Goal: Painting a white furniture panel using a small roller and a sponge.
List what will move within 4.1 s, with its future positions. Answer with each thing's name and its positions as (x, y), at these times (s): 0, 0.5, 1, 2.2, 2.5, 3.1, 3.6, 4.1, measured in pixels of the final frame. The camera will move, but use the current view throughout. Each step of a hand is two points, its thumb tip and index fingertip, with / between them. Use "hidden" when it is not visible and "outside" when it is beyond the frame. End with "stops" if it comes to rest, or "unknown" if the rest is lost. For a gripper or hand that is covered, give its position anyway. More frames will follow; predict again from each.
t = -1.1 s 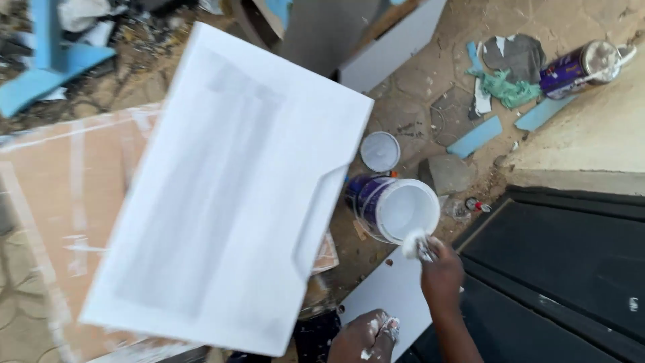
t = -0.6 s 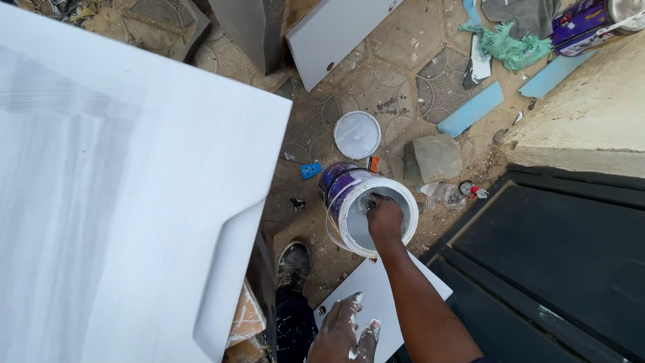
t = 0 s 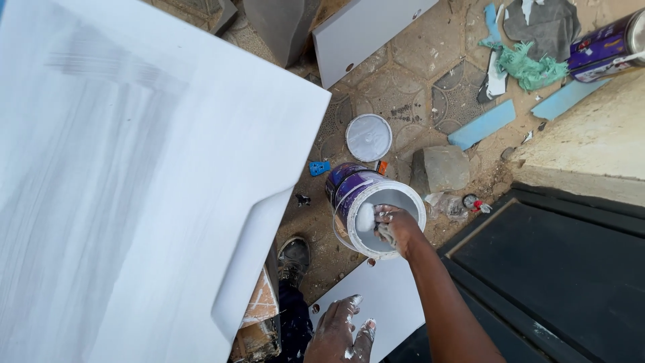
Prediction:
paint-soaked white sponge: (367, 217) (381, 228) (177, 199) (262, 61) (233, 200) (247, 140) (222, 128) outside
left hand: (366, 329)/(358, 304) (333, 362)/(343, 353) (41, 271)/outside (27, 266)/outside (11, 267)/outside (24, 261)/outside (70, 257)/outside (61, 264)/outside
right hand: (380, 217)/(375, 211) (396, 218)/(383, 212) (184, 223)/(197, 203) (263, 88)/(277, 68) (242, 221)/(248, 201) (248, 171)/(251, 154) (224, 159)/(231, 150) outside

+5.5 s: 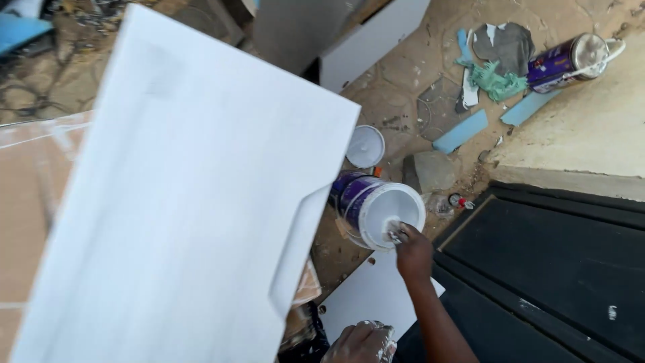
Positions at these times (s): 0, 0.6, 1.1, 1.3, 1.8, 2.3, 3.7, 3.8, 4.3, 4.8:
paint-soaked white sponge: (393, 231) (379, 209) (376, 222) (383, 225) (296, 232) (190, 162) (226, 163) (229, 17) outside outside
left hand: (385, 347)/(387, 335) (395, 330)/(387, 313) (399, 323)/(392, 307) (399, 321)/(397, 310) (117, 318)/(47, 332) (118, 317)/(83, 289) (168, 325)/(122, 288) (158, 332)/(115, 294) (133, 324)/(133, 306) (130, 335)/(117, 298)
right hand: (400, 243)/(403, 227) (385, 214)/(381, 206) (388, 220)/(381, 216) (392, 212)/(387, 217) (323, 230)/(310, 203) (203, 178)/(193, 162) (227, 181)/(213, 166) (253, 16)/outside outside outside

